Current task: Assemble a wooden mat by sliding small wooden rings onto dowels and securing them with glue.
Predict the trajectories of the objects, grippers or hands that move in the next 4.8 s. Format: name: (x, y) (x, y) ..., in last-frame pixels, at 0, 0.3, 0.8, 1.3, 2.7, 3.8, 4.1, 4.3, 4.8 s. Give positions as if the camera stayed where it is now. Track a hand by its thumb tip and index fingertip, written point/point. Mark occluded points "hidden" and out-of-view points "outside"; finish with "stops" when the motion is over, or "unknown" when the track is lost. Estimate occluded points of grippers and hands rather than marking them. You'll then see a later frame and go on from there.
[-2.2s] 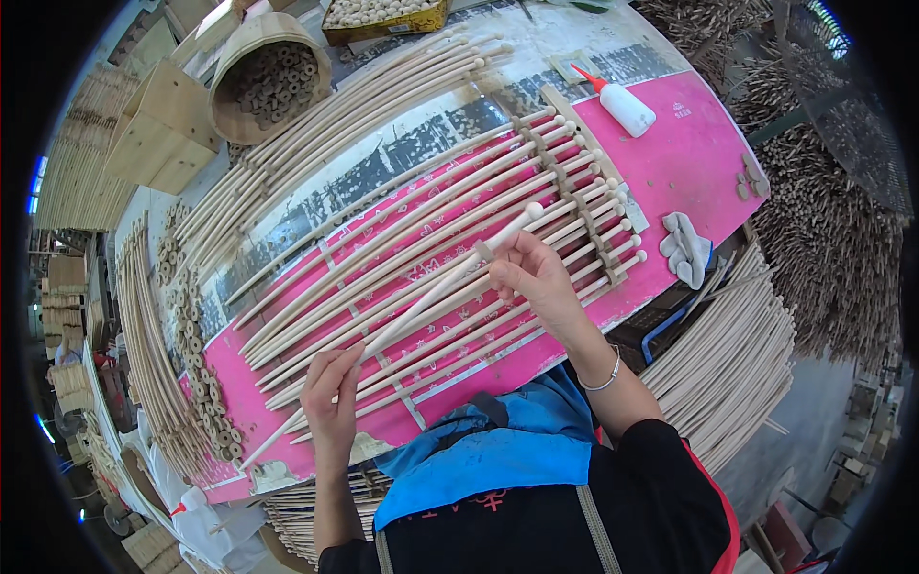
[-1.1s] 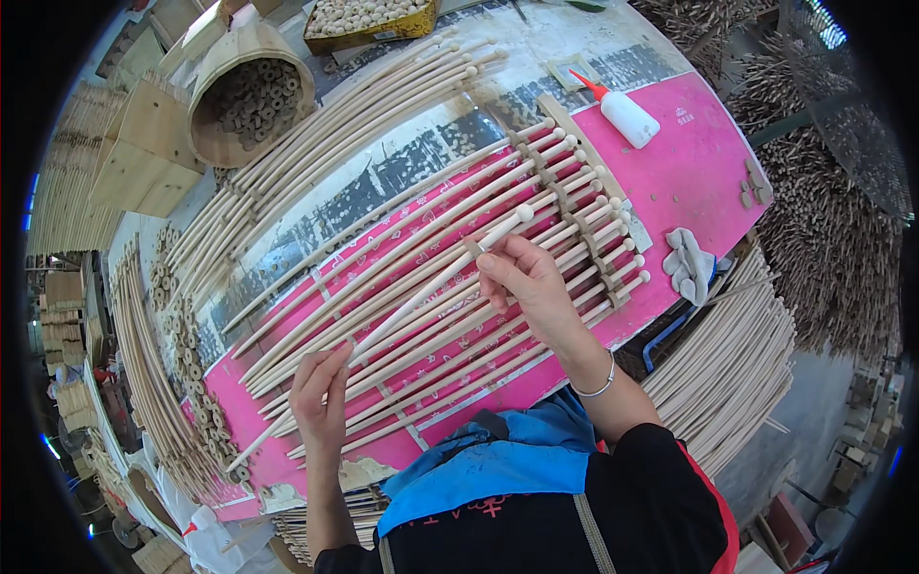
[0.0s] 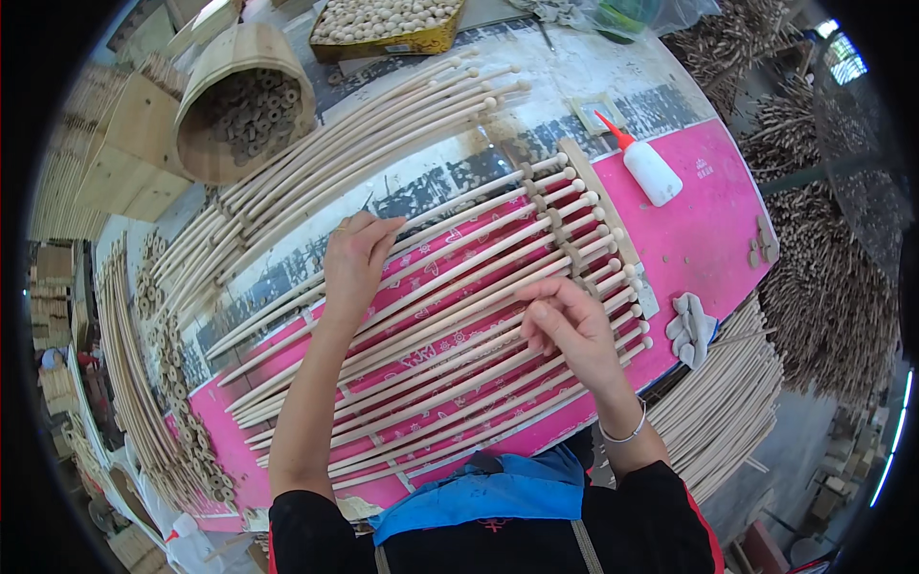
wooden dowel with ball tip: (382, 235) (359, 248) (329, 264) stops
white glue bottle with red nozzle: (649, 171) (649, 171) (649, 171) (649, 171) (261, 297) (209, 347) (209, 349) stops
left hand: (390, 235)/(396, 222) (420, 223)/(423, 214) (404, 236)/(396, 210) (397, 278)/(369, 244) (334, 302)/(297, 275) (339, 306)/(306, 285) stops
right hand: (536, 306)/(519, 297) (598, 271)/(589, 261) (576, 235)/(561, 228) (663, 149)/(680, 128) (319, 255)/(310, 204) (252, 312)/(230, 282) stops

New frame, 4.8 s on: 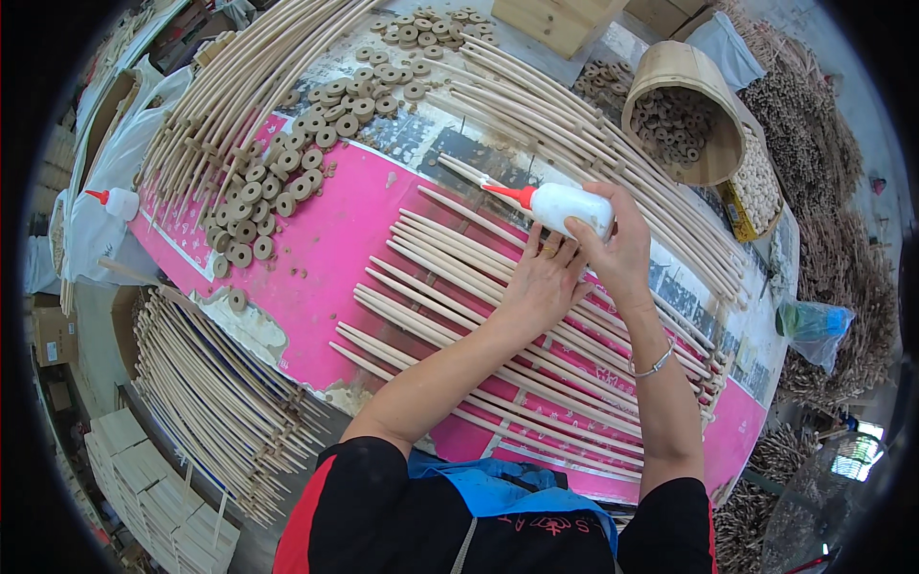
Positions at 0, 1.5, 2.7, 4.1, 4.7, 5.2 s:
white glue bottle with red nozzle: (569, 210) (535, 244) (531, 254) (515, 265) (501, 280) (495, 288)
left hand: (589, 287)/(585, 243) (545, 252)/(564, 236) (588, 284)/(588, 249) (598, 285)/(597, 234) unknown
right hand: (572, 220)/(590, 189) (545, 258)/(558, 220) (541, 269)/(554, 230) (529, 284)/(540, 244) (519, 298)/(523, 254) (515, 305)/(518, 263)

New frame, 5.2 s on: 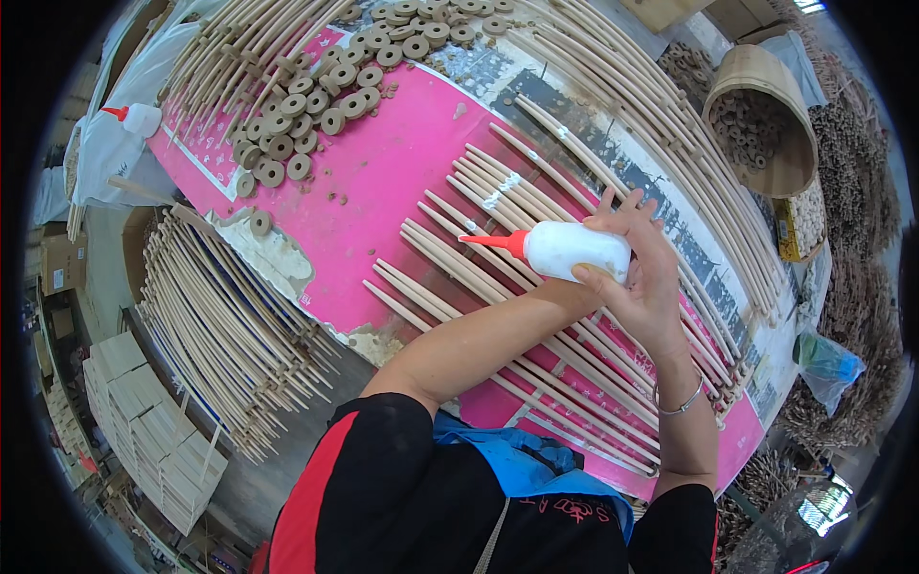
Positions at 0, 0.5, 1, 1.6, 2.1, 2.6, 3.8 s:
white glue bottle with red nozzle: (573, 251) (566, 256) (566, 264) (565, 269) (541, 285) (577, 294) (522, 322)
left hand: (654, 273)/(663, 222) (650, 273)/(660, 218) (627, 250)/(649, 205) (602, 209)/(644, 192) (623, 247)/(644, 208) (666, 273)/(680, 221) (508, 396)/(533, 367)
right hand: (580, 272)/(593, 228) (573, 279)/(587, 233) (574, 287)/(587, 239) (571, 292)/(586, 244) (550, 310)/(563, 261) (583, 319)/(606, 266) (531, 332)/(552, 295)

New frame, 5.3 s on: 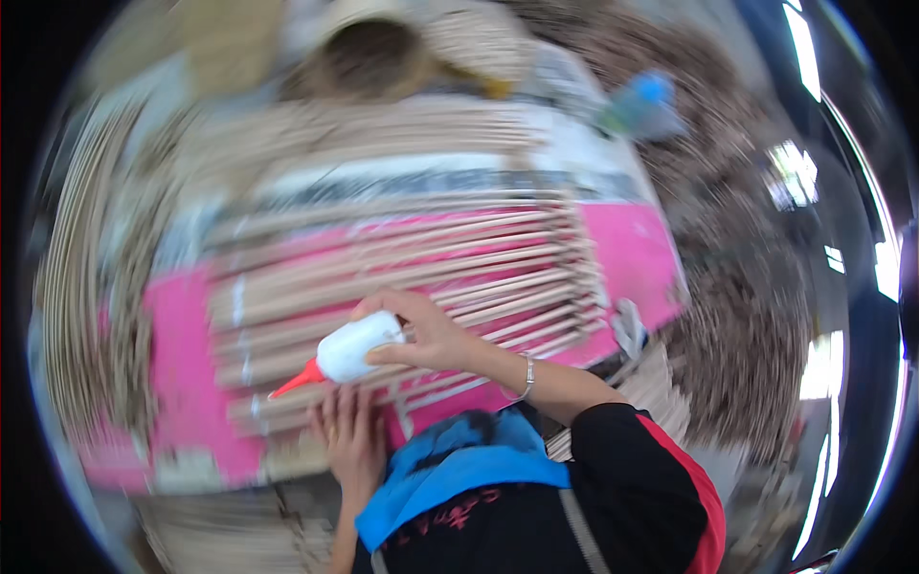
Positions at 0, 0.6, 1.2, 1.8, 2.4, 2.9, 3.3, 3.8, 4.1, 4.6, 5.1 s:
wooden dowel with ball tip: (414, 185) (414, 185) (414, 185) (414, 185) (414, 185) (414, 185) (414, 185) (417, 186) (409, 182) (408, 175) (424, 165)
white glue bottle with red nozzle: (356, 347) (632, 216) (645, 220) stops
handful of small wooden rings: hidden hidden (166, 129) (200, 100) (174, 144) (155, 223) (169, 288) (156, 303) stops
small wooden ring: hidden hidden hidden hidden hidden hidden hidden (197, 212) (211, 198) (231, 183) (268, 168)
left hand: (375, 420)/(364, 387) (404, 406)/(409, 375) (203, 215)/(185, 182) (214, 125)/(212, 101) (185, 157)/(178, 140) (168, 230)/(159, 214) (175, 297)/(163, 275) (194, 221)/(197, 220) (207, 195)/(213, 196) (222, 180)/(232, 190) (264, 160)/(264, 179)
right hand: (372, 363)/(363, 322) (629, 220)/(636, 221) (617, 233)/(620, 216) (587, 264)/(587, 248) (573, 255)/(570, 239) (554, 237)/(547, 222) (476, 185)/(474, 173) (464, 186)/(464, 183) (467, 184)/(465, 183) (470, 177)/(467, 177) (472, 176)/(472, 170)

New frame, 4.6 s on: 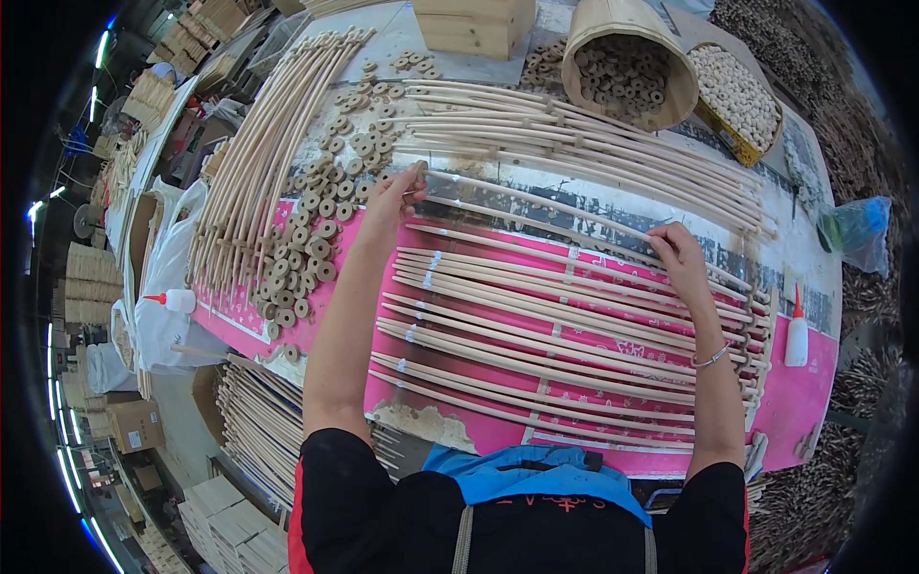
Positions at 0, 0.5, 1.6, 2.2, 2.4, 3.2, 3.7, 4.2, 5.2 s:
small wooden ring: (421, 169) (467, 167) (476, 181) stops
small wooden ring: hidden hidden hidden hidden hidden hidden (365, 190) (397, 189) (426, 198)
left hand: (412, 166)/(421, 176) (457, 162)/(454, 176) (451, 190)/(458, 159) (462, 196)/(466, 174) (461, 196)/(465, 175) (454, 190)/(456, 167) (367, 206)/(362, 180) (391, 192)/(400, 185) (418, 195)/(425, 199)
right hand: (654, 239)/(651, 237) (655, 240)/(657, 233) (644, 243)/(649, 232) (646, 233)/(648, 228) (644, 231)/(648, 228) (645, 235)/(652, 225) (634, 258)/(635, 246) (636, 258)/(637, 248) (622, 253)/(626, 247)

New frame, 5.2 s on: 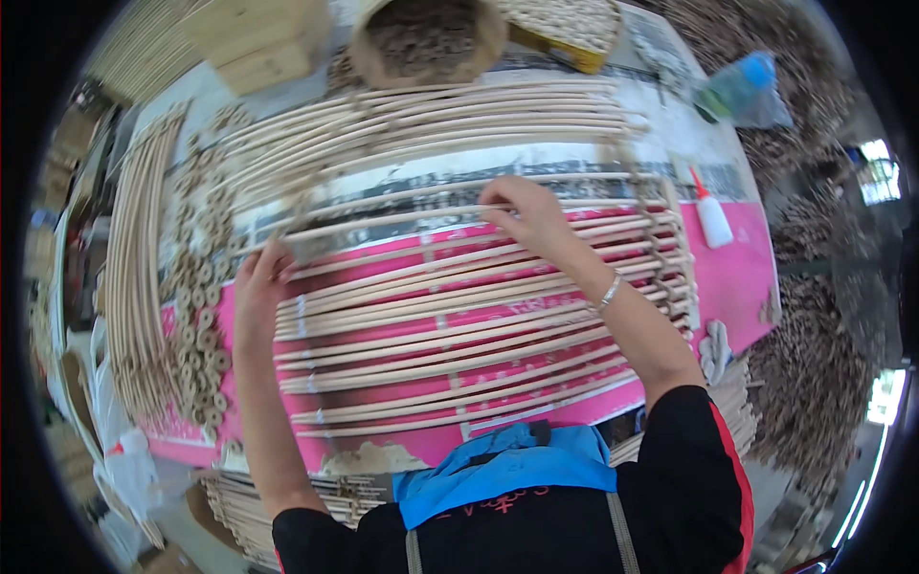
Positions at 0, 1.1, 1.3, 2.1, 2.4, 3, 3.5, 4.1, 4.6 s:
wooden dowel with ball tip: (452, 244) (452, 244) (452, 244) (452, 241) (455, 240) (441, 220) (444, 221) (447, 221) (460, 219)
small wooden ring: (279, 244) (298, 239) stops
small wooden ring: hidden hidden hidden (233, 258) (234, 256) (249, 249) (272, 248) (283, 255) (284, 258)
left hand: (270, 244)/(279, 245) (307, 249)/(301, 226) (309, 247)/(303, 224) (242, 267)/(229, 246) (242, 262)/(229, 247) (233, 246)/(252, 250) (259, 245)/(267, 236) (275, 251)/(244, 234) (278, 260)/(249, 236)
right hand: (485, 213)/(488, 205) (499, 207)/(502, 200) (498, 203)/(502, 199) (509, 229)/(510, 220) (506, 234)/(508, 227) (507, 220)/(509, 214) (504, 222)/(504, 214) (490, 219)/(490, 212) (483, 217)/(487, 210)

